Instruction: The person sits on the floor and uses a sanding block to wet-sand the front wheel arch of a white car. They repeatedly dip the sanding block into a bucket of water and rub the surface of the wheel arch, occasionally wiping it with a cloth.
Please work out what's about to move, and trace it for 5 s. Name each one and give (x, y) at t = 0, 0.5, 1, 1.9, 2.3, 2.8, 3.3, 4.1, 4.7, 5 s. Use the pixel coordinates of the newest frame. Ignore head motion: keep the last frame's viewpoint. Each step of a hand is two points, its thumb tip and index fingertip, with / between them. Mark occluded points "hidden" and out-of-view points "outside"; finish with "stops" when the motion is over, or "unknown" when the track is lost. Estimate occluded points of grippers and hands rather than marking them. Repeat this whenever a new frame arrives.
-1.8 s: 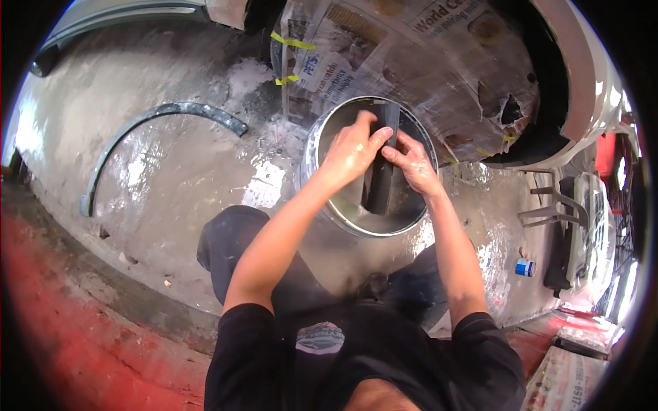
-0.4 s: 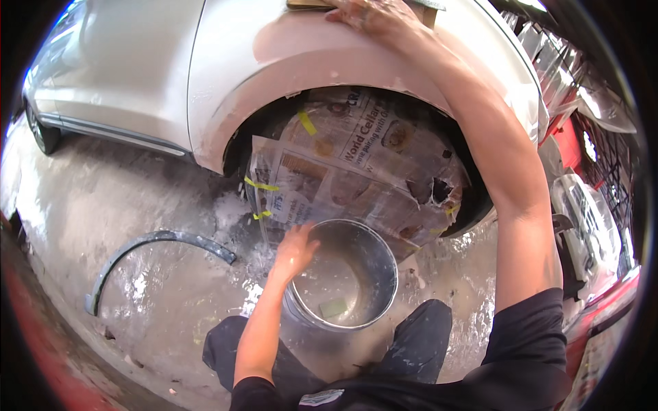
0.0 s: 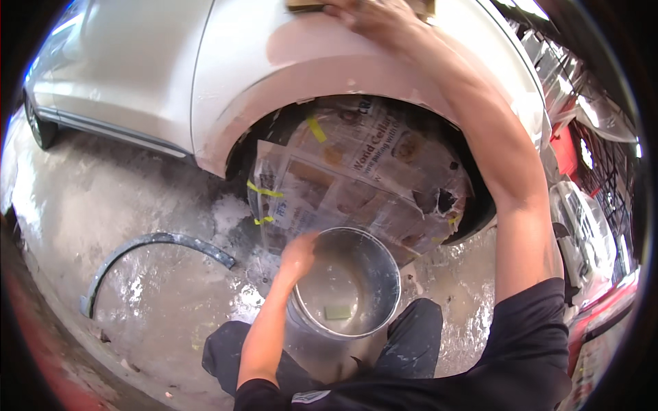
long black sanding block: (361, 6) (366, 29) (344, 27) (301, 21) (293, 29) (375, 44) outside outside (418, 26) (434, 42)
right hand: (351, 23)/outside (358, 49)/(322, 24) (323, 48)/(284, 26) (306, 42)/(270, 18) (301, 50)/(268, 37) (353, 51)/(305, 42) (334, 15)/(304, 0) (327, 6)/outside (402, 34)/(368, 15) (415, 38)/(383, 21)

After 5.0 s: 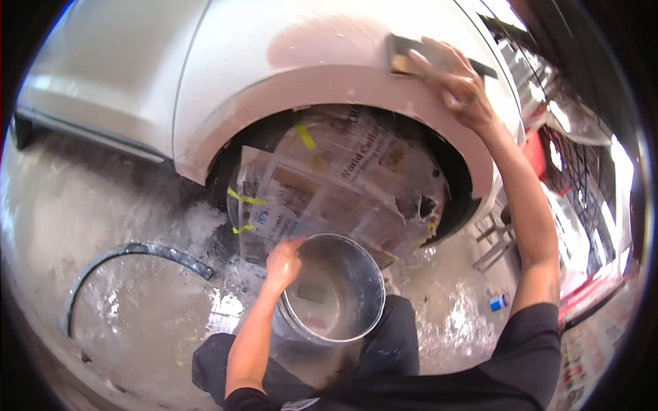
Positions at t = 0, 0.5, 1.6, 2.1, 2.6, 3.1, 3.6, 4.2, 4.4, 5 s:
long black sanding block: (441, 62) (402, 17) (383, 24) (342, 12) (353, 41) (325, 24) (281, 30) (321, 40) (293, 32) (314, 33)
right hand: (423, 55)/(396, 36) (397, 33)/(368, 13) (367, 31)/(332, 15) (325, 25)/(295, 10) (319, 62)/(293, 37) (298, 44)/(265, 28) (277, 56)/(245, 34) (297, 63)/(267, 45) (297, 57)/(259, 43) (300, 52)/(262, 44)

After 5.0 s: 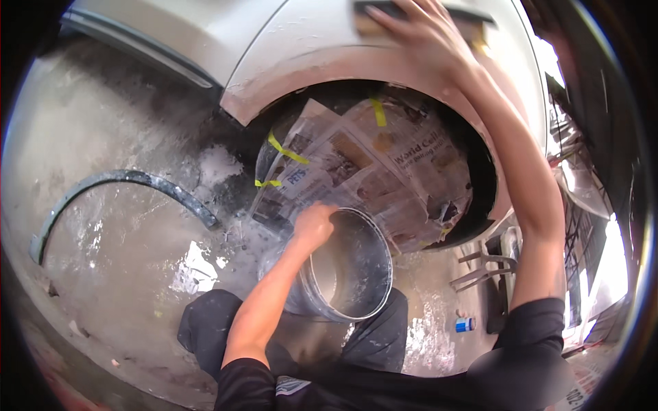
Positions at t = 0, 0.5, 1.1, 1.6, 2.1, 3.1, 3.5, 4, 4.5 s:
long black sanding block: (423, 23) (384, 8) (427, 37) (398, 11) (411, 12) (440, 33) (422, 26) (420, 29) (417, 32)
right hand: (400, 32)/(372, 9) (364, 15)/outside (396, 53)/(377, 22) (377, 13)/outside (405, 42)/(378, 5) (426, 49)/(395, 21) (401, 38)/(373, 11) (357, 15)/outside (389, 47)/(364, 17)

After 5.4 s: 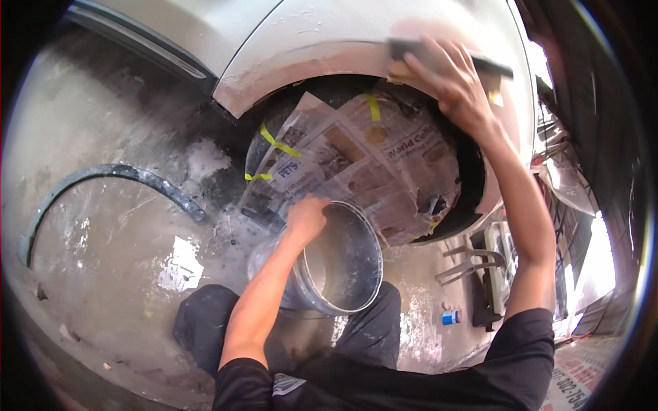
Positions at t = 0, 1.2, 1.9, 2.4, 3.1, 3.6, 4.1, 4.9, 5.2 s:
long black sanding block: (448, 66) (426, 35) (430, 57) (438, 45) (435, 58) (415, 36) (414, 13) (467, 35) (486, 69)
right hand: (419, 65)/(397, 42) (394, 51)/(378, 17) (397, 61)/(375, 38) (420, 55)/(395, 31) (406, 61)/(388, 36) (400, 45)/(364, 27) (407, 35)/(382, 3) (457, 51)/(440, 20) (470, 73)/(460, 45)

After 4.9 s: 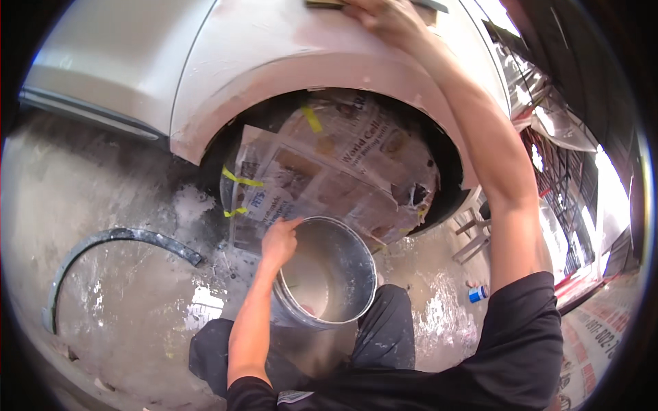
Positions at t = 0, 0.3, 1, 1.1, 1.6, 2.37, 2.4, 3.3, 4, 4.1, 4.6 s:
long black sanding block: (375, 5) (412, 32) (438, 80) (415, 29) (394, 12) (382, 3) (379, 5) (332, 255) (318, 269) stops
left hand: (292, 232)/(301, 219) (289, 232)/(298, 217) (286, 234)/(296, 219) (289, 235)/(298, 220) (291, 234)/(299, 220) (290, 233)/(299, 219) (289, 233)/(299, 219) (431, 91)/(425, 58) (187, 54)/(164, 51) (200, 42)/(176, 40) (399, 43)/(389, 11)
right hand: (372, 26)/(339, 1) (398, 43)/(373, 19) (415, 77)/(399, 56) (394, 42)/(377, 17) (350, 8)/outside (374, 25)/(345, 5) (371, 26)/(343, 5) (330, 233)/(321, 228) (308, 259)/(298, 244) (305, 261)/(295, 244) (306, 266)/(294, 249)

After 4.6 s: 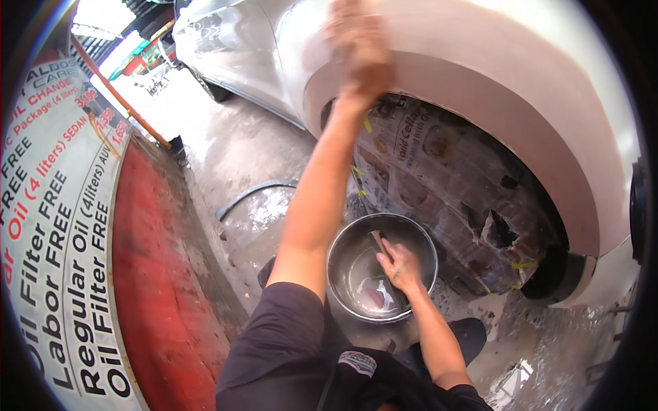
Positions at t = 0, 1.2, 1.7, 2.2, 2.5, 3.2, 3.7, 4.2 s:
long black sanding block: (391, 267) (392, 262) (391, 257) (395, 260) (393, 257) (392, 257) (405, 263) (392, 247)
left hand: (375, 25)/(353, 0) (339, 100)/(345, 121) outside (478, 21)/outside (362, 16)/(330, 3) (379, 237)/(380, 234) (388, 249)/(403, 227) (401, 238)/(399, 224)
right hand: (379, 257)/(384, 240) (389, 244)/(398, 230) (379, 248)/(385, 232) (385, 251)/(392, 235) (381, 250)/(387, 235) (399, 235)/(391, 231) (427, 239)/(400, 243) (417, 256)/(427, 249)

